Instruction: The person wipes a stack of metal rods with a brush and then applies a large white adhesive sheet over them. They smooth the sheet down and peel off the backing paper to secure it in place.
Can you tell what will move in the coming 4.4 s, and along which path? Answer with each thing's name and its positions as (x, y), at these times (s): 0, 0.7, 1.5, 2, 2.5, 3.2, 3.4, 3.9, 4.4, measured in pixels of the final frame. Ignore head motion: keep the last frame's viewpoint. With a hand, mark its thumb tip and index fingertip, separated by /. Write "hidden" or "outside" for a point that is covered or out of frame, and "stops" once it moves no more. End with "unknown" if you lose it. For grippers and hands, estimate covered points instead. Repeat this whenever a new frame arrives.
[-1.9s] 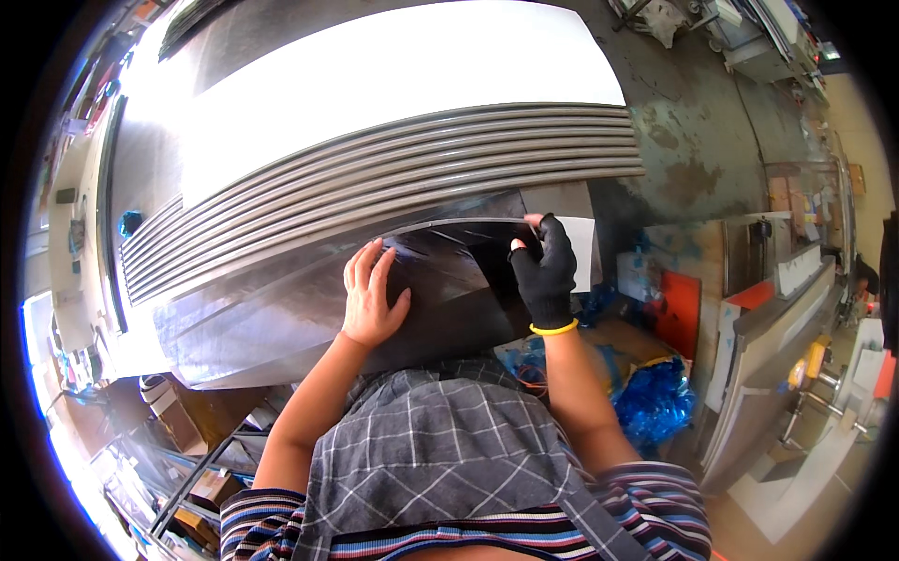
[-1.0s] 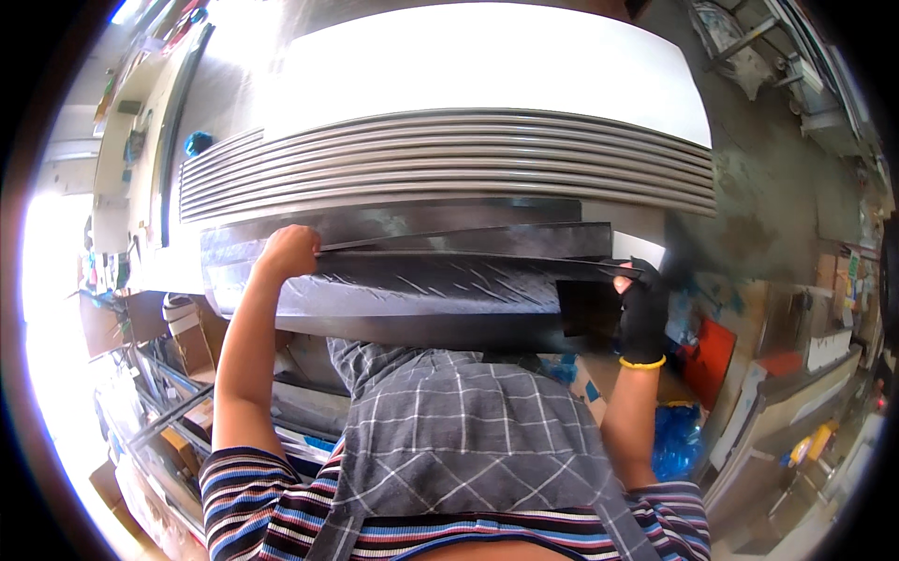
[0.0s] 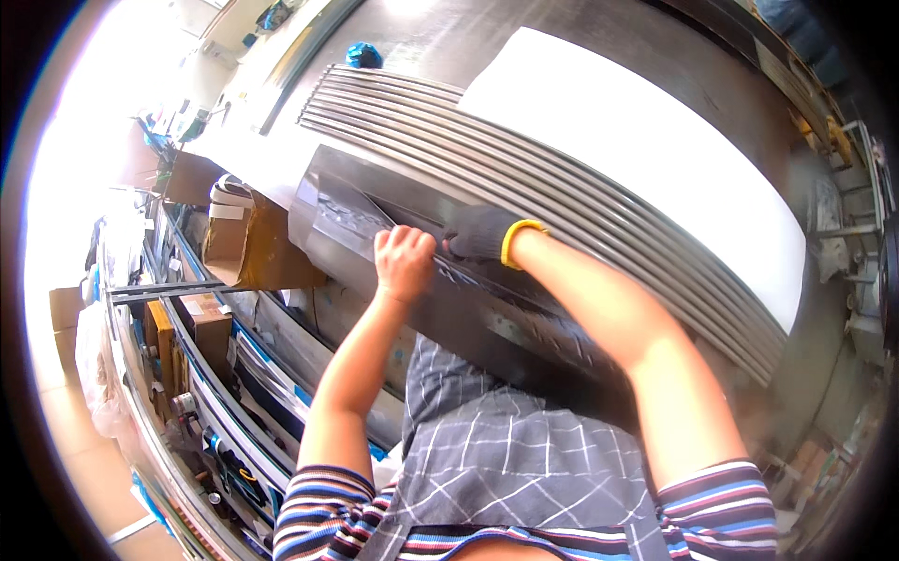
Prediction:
long black-and-white sheet: (471, 311) (410, 299) (562, 352) (722, 285) (723, 203) (712, 203) (713, 207) (668, 163) (662, 160)
left hand: (425, 251)/(425, 252) (379, 288)/(375, 284) (346, 206)/(348, 199) (316, 42)/(327, 36) (519, 90)/(509, 88) (510, 134)/(495, 116) (515, 137)/(500, 116) (467, 99)/(464, 98) (432, 105)/(431, 108)
right hand: (451, 248)/(460, 245) (432, 244)/(437, 245) (677, 391)/(693, 365) (818, 383)/(819, 370) (792, 332)/(790, 334) (773, 335)/(769, 342) (773, 337)/(769, 344) (770, 348)/(767, 358) (777, 355)/(773, 361)

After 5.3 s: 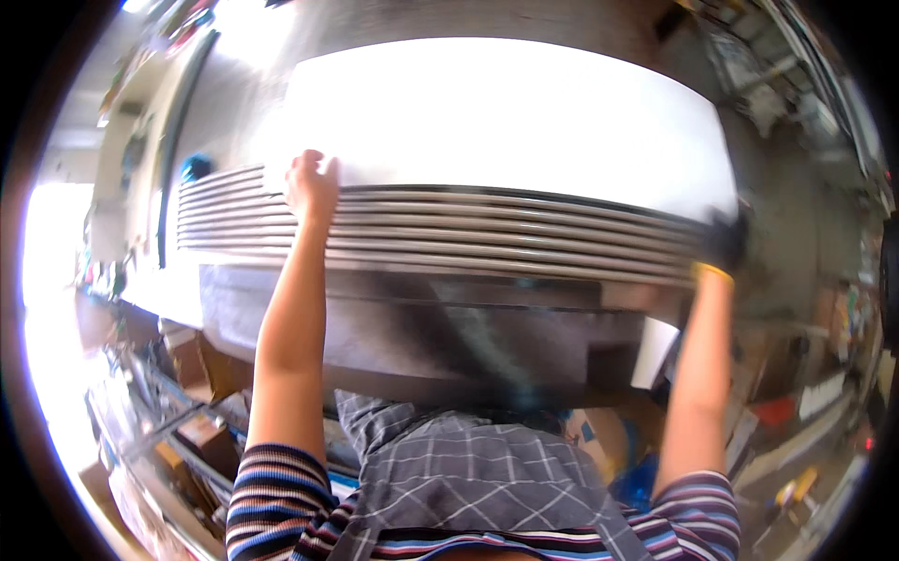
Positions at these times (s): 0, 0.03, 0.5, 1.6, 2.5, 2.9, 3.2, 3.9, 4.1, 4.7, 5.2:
long black-and-white sheet: (513, 115) (502, 115) (544, 118) (544, 118) (544, 118) hidden hidden hidden hidden hidden hidden
long black-and-white sheet: (421, 348) (421, 348) (421, 348) (429, 339) (544, 82) (544, 115) (535, 123) (497, 113) (504, 113) (495, 118) (534, 120)
left hand: (338, 163)/(322, 164) (374, 161)/(355, 161) (452, 196)/(433, 183) (280, 295)/(286, 273) (189, 145)/(193, 131) (329, 160)/(322, 158) (320, 174)/(316, 172) (269, 181)/(271, 182) (268, 189)/(269, 192) (279, 192)/(271, 196) (452, 192)/(445, 173)
right hand: (711, 213)/(726, 204) (683, 203)/(700, 191) (716, 244)/(735, 243) (652, 367)/(644, 358) (809, 216)/(806, 209) (735, 234)/(730, 240) (727, 240)/(728, 249) (740, 240)/(736, 246) (743, 243)/(739, 246) (744, 251)/(749, 253) (677, 239)/(705, 227)

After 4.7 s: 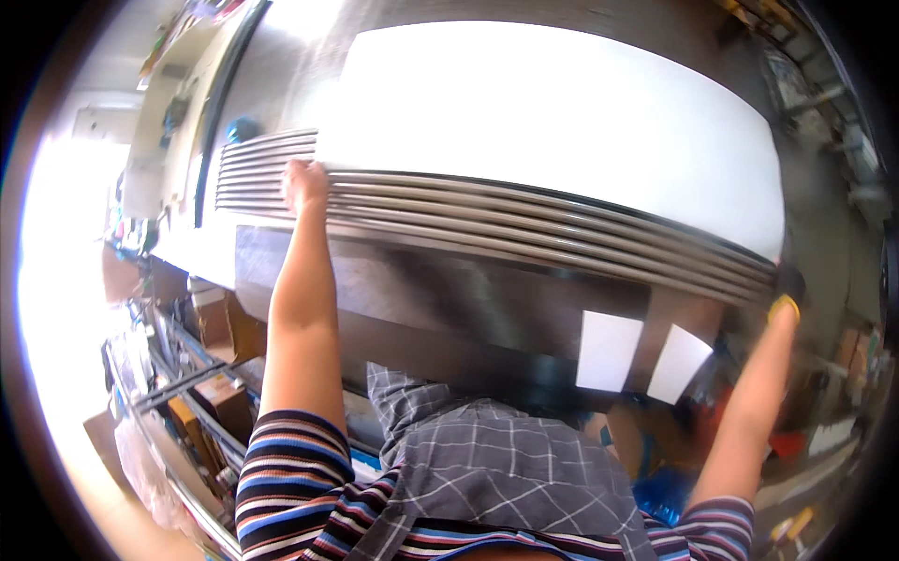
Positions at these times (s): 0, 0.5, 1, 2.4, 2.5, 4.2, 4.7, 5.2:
long black-and-white sheet: (548, 107) (588, 111) (576, 99) stops
left hand: (325, 160)/(316, 165) (508, 172)/(502, 153) (544, 310)/(551, 289) stops
right hand: (780, 265)/(784, 268) (722, 243)/(749, 235) (687, 255)/(724, 235) (627, 319)/(638, 313) (627, 319)/(638, 312) (630, 312)/(640, 310) (637, 307)/(641, 306) (612, 329)/(624, 323)

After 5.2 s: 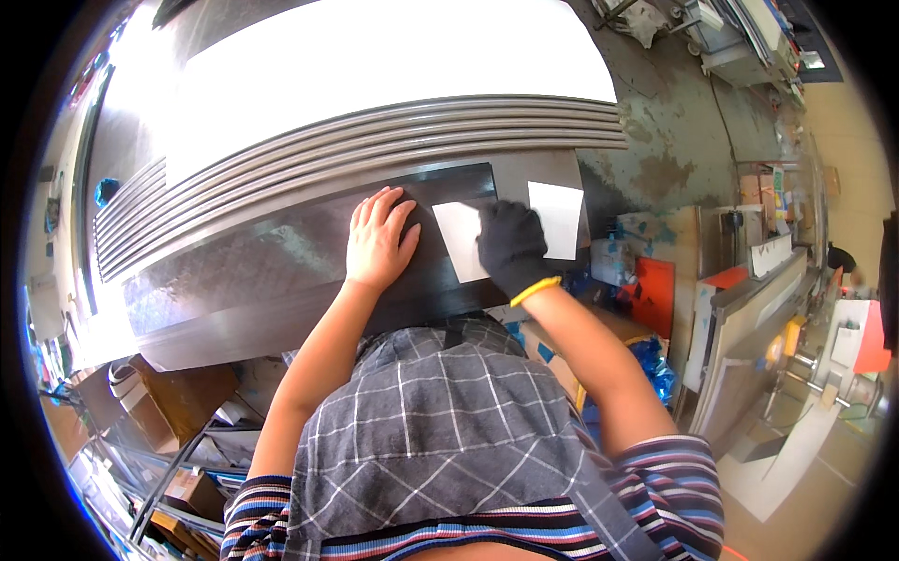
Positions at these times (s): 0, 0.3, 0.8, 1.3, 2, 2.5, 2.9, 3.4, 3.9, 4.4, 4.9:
small white paper rectangle: (466, 240) (469, 238) (554, 221) (563, 220) stops
right hand: (485, 224)/(494, 215) (487, 220)/(495, 195) (570, 203)/(578, 183) (493, 192)/(504, 180) (488, 220)/(497, 220) (486, 207)/(510, 182) (469, 231)/(500, 191) (481, 208)/(496, 167) (481, 210)/(484, 201) (480, 213)/(487, 211) (488, 216)/(498, 184)

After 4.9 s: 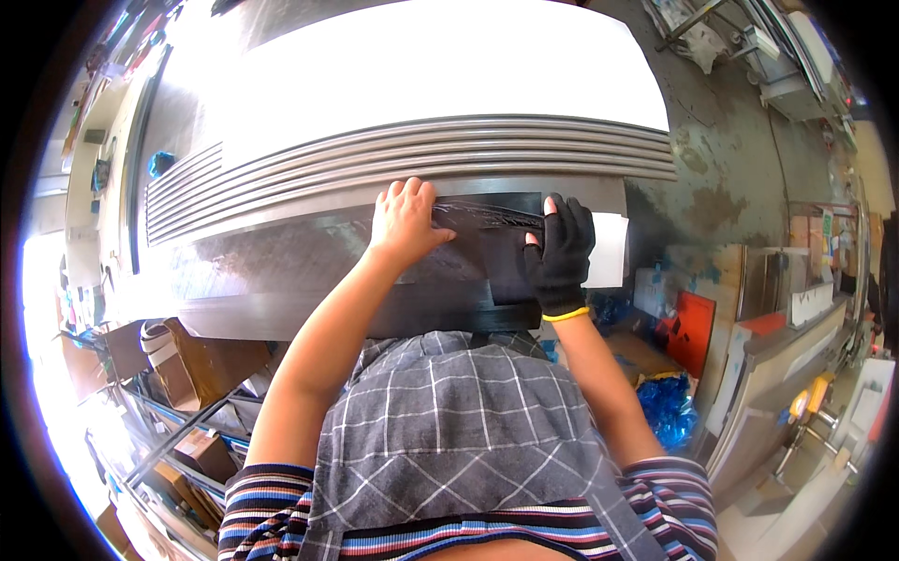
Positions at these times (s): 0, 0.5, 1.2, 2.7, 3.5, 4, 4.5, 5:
long black-and-white sheet: (351, 269) (351, 277) (352, 282) (349, 303) (317, 314) (330, 319) (340, 295) (345, 289)
left hand: (448, 232)/(430, 200) (446, 240)/(425, 222) (428, 250)/(432, 238) (231, 263)/(242, 253) (216, 271)/(214, 273) (165, 292)/(165, 292) (152, 252)/(154, 252) (134, 219)/(137, 218)
right hand: (533, 234)/(545, 204) (518, 251)/(555, 210) (465, 214)/(487, 215) (532, 215)/(507, 234) (261, 252)/(265, 251) (434, 209)/(436, 219) (575, 274)/(573, 242) (597, 264)/(590, 257)

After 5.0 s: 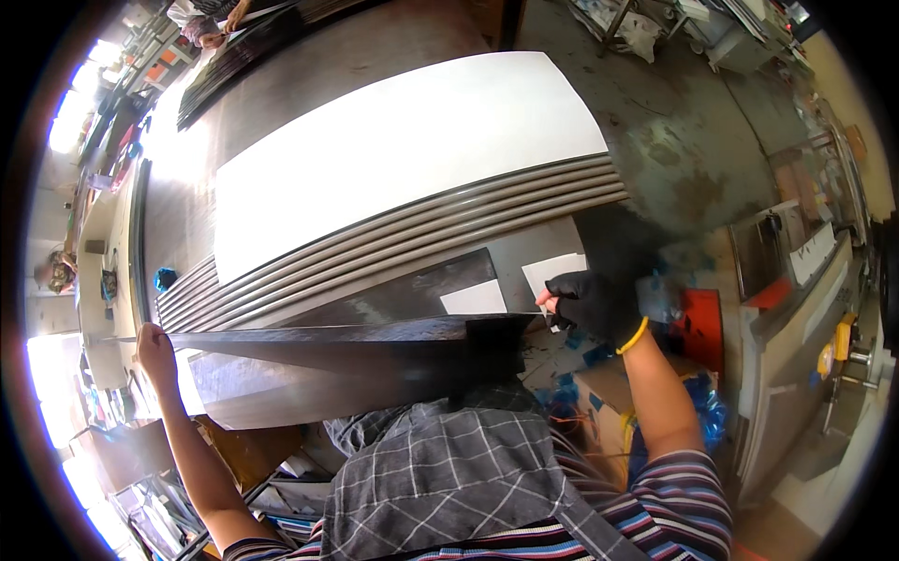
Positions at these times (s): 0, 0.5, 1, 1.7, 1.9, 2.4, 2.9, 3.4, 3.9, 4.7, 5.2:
long black-and-white sheet: (351, 367) (346, 304) (363, 78) (422, 135) (418, 135) (355, 148) (354, 144) (357, 148) (381, 147) (394, 145) (394, 145)
left hand: (156, 334)/(157, 333) (145, 297)/(148, 294) (209, 184)/(203, 192) (281, 241)/(263, 233) (280, 247)/(263, 240) (217, 266)/(218, 266) (215, 280)/(216, 283) (224, 282)/(228, 288) (232, 278)/(229, 283) (445, 326)/(443, 303) (451, 325)/(444, 293)
right hand: (549, 305)/(544, 299) (554, 252)/(552, 255) (620, 96)/(617, 93) (616, 159)/(620, 167) (614, 157)/(617, 164) (633, 156)/(640, 165) (652, 156)/(650, 165) (651, 155)/(650, 164) (635, 161)/(645, 160) (503, 295)/(503, 276) (503, 295)/(511, 277)

